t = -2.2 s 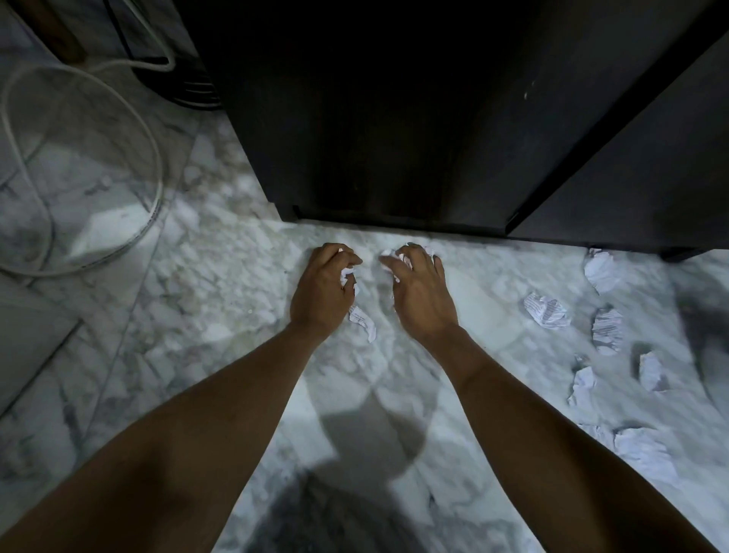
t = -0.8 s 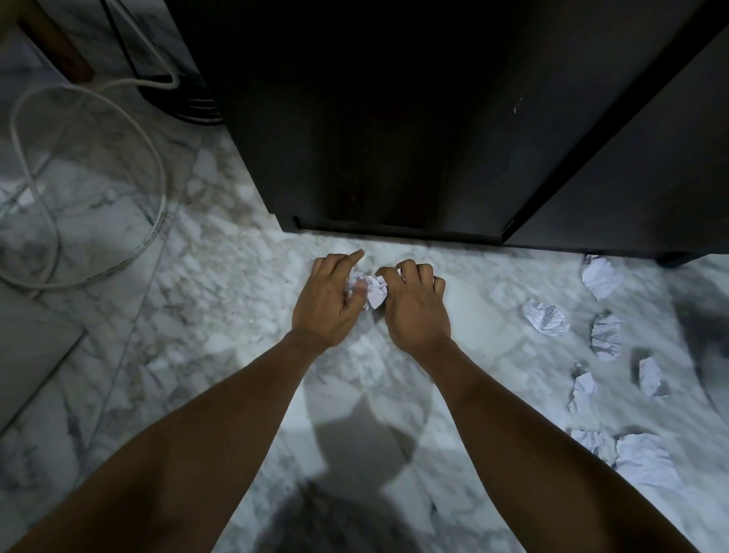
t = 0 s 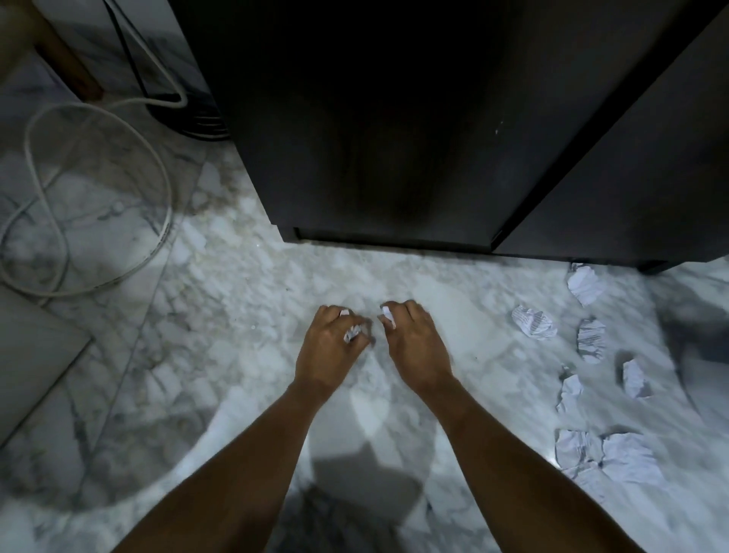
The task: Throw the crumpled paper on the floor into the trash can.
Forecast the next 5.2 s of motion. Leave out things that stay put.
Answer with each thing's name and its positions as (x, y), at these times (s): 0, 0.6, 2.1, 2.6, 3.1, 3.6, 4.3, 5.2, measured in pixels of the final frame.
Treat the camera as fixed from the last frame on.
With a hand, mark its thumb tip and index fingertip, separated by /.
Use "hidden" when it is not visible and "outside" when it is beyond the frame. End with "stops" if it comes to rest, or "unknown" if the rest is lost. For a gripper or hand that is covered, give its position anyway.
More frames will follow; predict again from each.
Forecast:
crumpled white paper bunch: (352, 331) (419, 373) outside stops
crumpled white paper bunch: (388, 316) (547, 391) outside stops
crumpled white paper scraps: (578, 453) (578, 453) (578, 453) (578, 453) (578, 453) (578, 453) (530, 354) (520, 377)
crumpled white paper pieces: (630, 458) (630, 458) (630, 458) (630, 458) (630, 458) (630, 458) (605, 362) (622, 409)
left hand: (361, 332)/(364, 325) (450, 408)/(456, 393) outside outside (614, 419)/(591, 376) (568, 506)/(509, 403) (536, 385)/(553, 316) (546, 405)/(522, 343)
right hand: (388, 316)/(386, 308) (564, 407)/(547, 418) outside outside outside outside/(652, 472) (577, 416)/(611, 335) (610, 454)/(650, 366)

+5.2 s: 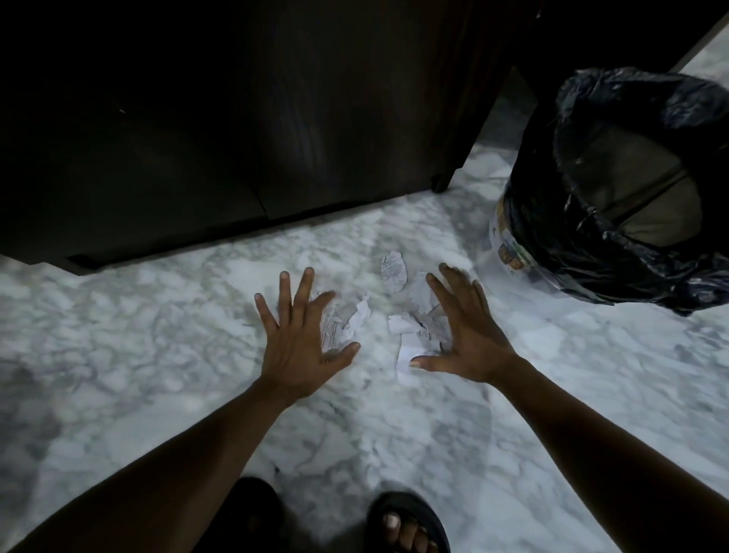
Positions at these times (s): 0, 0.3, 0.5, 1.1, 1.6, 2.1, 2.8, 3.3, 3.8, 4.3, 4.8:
crumpled white paper scraps: (341, 324) (357, 314) (351, 310) (336, 323) (330, 335) (335, 335) (350, 355) (343, 335) (392, 337) (682, 100) (633, 171)
crumpled white paper pieces: (419, 319) (401, 326) (397, 316) (401, 343) (400, 348) (398, 350) (397, 353) (398, 332) (513, 301) outside (630, 231)
left hand: (357, 341)/(331, 293) (375, 318)/(357, 274) (363, 314)/(361, 302) (344, 323)/(352, 312) (345, 326)/(346, 296) (348, 331)/(351, 309) (370, 355)/(358, 341) (363, 350)/(361, 345) (416, 322)/(419, 325) (718, 105)/(727, 97) (688, 93)/(636, 118)
right hand: (410, 362)/(430, 274) (390, 356)/(382, 277) (382, 342)/(380, 298) (399, 331)/(392, 326) (400, 331)/(396, 332) (379, 355)/(392, 333) (388, 351)/(395, 346) (396, 332)/(397, 332) (506, 290)/(499, 302) outside outside/(702, 145)

